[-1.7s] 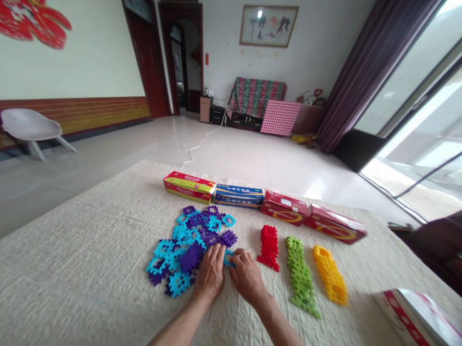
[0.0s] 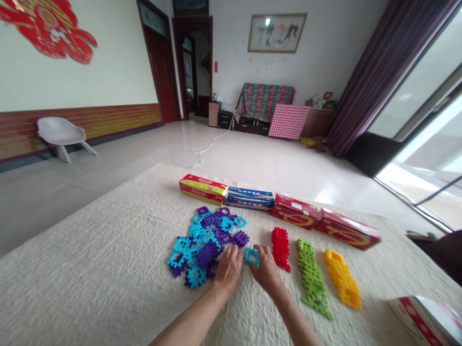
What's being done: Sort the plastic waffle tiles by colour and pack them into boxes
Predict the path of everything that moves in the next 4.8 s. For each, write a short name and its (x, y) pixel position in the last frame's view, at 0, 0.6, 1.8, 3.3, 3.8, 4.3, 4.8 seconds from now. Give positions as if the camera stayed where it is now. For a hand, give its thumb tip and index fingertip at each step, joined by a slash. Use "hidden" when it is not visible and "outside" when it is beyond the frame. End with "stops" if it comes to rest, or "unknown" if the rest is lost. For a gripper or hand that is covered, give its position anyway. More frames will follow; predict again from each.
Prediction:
left hand: (236, 256)/(241, 257) (245, 241)/(252, 237) (230, 253)/(238, 245) (243, 240)/(249, 243) (242, 238)/(251, 238) stops
right hand: (256, 262)/(252, 247) (254, 267)/(254, 253) (254, 267)/(255, 253) (256, 267)/(255, 253) (256, 272)/(254, 254) unknown

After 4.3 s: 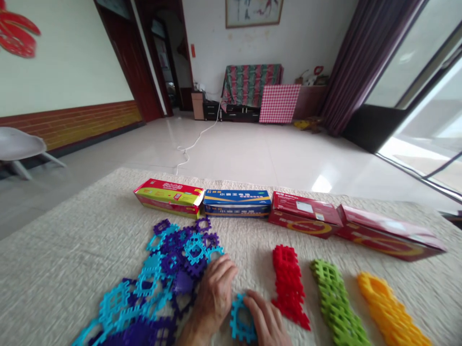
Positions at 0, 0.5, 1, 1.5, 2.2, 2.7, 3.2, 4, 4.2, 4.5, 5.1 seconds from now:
light blue square frame tile: (245, 315) (245, 314) (249, 255) (248, 260) (251, 263) stops
light blue open frame tile: (215, 253) (215, 253) (215, 253) (215, 253) (212, 269) (211, 280) (232, 298) (249, 260) (245, 261) hidden hidden
left hand: (228, 276)/(240, 271) (228, 273)/(241, 270) (224, 270)/(238, 267) (225, 269)/(238, 270) (212, 264)/(224, 255) (196, 252)/(204, 241) (219, 261)/(229, 258) (215, 259)/(226, 253) (216, 259)/(226, 254) (216, 259)/(226, 255) (180, 237)/(190, 228)

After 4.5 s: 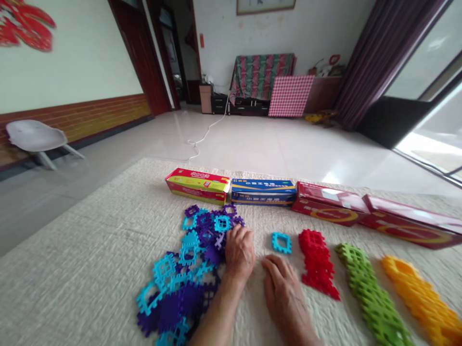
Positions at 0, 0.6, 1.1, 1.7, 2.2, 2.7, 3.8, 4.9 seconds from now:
light blue round-hole tile: hidden hidden hidden (226, 223) (227, 228) (250, 246) (259, 265) (259, 265)
left hand: (248, 239)/(256, 236) (215, 219)/(222, 211) (189, 219)/(185, 211) (216, 220)/(225, 210) (218, 223)/(226, 217) (241, 240)/(247, 232) (200, 221)/(211, 215) (205, 217)/(210, 216)
right hand: (271, 272)/(260, 263) (270, 271)/(263, 264) (270, 271)/(262, 264) (277, 285)/(265, 270) (278, 293)/(269, 278) stops

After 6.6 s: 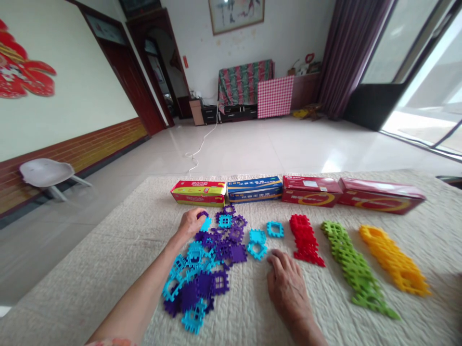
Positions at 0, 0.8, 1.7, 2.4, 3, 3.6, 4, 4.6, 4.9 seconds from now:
light blue solid square tile: (206, 225) (214, 235) (258, 271) (258, 271) (258, 271) (258, 271) (258, 271) hidden hidden
light blue window tile: (225, 221) (225, 221) (226, 221) (246, 247) (246, 247) (246, 247) (246, 247) (246, 247) hidden
purple square frame tile: (202, 216) (188, 227) stops
bunch of light blue waffle tiles: (199, 257) (199, 257) (199, 257) (199, 257) (180, 255) (171, 259) (171, 256) (195, 255) (223, 251)
left hand: (204, 217)/(207, 214) (212, 241)/(220, 230) (222, 219)/(223, 219) (233, 231)/(231, 232) (192, 258)/(197, 238) (181, 254)/(189, 248) (180, 253)/(186, 247) (196, 251)/(201, 247) (223, 248)/(226, 245)
right hand: (276, 270)/(267, 260) (276, 270)/(267, 260) (274, 269)/(267, 260) (276, 268)/(269, 257) (212, 267)/(201, 261) (209, 262)/(200, 263) (208, 263)/(201, 265) (219, 264)/(206, 261) (248, 263)/(233, 255)

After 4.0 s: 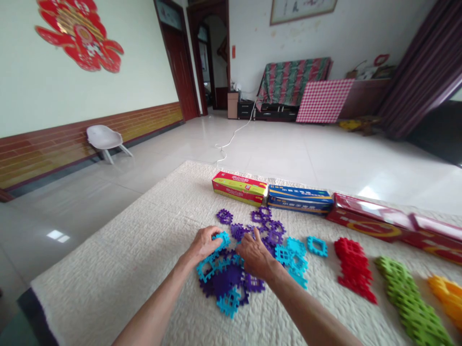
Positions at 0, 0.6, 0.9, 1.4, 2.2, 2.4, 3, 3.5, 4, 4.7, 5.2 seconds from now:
bunch of light blue waffle tiles: (222, 241) (243, 247) (268, 252) (276, 260) (276, 260) (276, 260) hidden hidden hidden hidden hidden
cluster of light blue lattice tiles: (206, 269) (206, 269) (206, 269) (206, 269) (213, 259) (215, 258) (284, 263) (288, 267) stops
light blue lattice square tile: (229, 302) (229, 302) (229, 302) (229, 302) (229, 302) (229, 302) (229, 302) (229, 302) (221, 314) (287, 281) hidden
left hand: (220, 239)/(225, 235) (237, 243)/(240, 240) (265, 249)/(266, 247) (242, 244)/(244, 234) (200, 261)/(214, 247) (200, 257)/(213, 246) (265, 265)/(270, 267) (228, 271)/(237, 263) (220, 268)/(232, 262) (245, 257)/(253, 246) (254, 258)/(253, 242)
right hand: (245, 258)/(238, 257) (261, 263)/(247, 256) (290, 272)/(275, 259) (289, 274)/(277, 259) (228, 262)/(222, 264) (230, 259)/(224, 259) (298, 264)/(290, 259) (254, 296)/(248, 293) (227, 326)/(220, 306) (287, 283)/(286, 263) (287, 288)/(285, 267)

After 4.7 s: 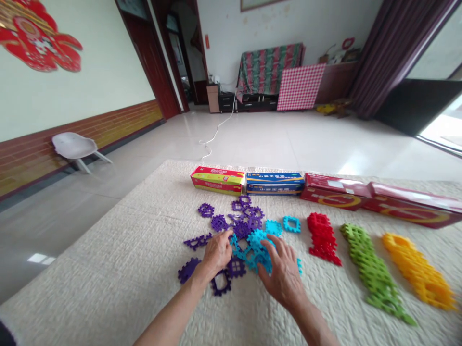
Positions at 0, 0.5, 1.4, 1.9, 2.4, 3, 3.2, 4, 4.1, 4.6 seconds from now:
light blue solid square tile: (274, 228) (274, 228) (274, 228) (274, 228) (274, 228) (274, 228) (274, 228) (274, 228) (276, 224) (289, 220)
cluster of light blue lattice tiles: (258, 246) (259, 248) (284, 241) (281, 229) (281, 235) (284, 243) (283, 245) (276, 243) (276, 243) (272, 240)
left hand: (226, 245)/(234, 233) (235, 244)/(233, 230) (275, 246)/(278, 236) (273, 245)/(277, 238) (275, 246)/(278, 237) (273, 245)/(278, 242) stops
right hand: (264, 261)/(262, 244) (264, 265)/(261, 247) (286, 262)/(288, 245) unknown

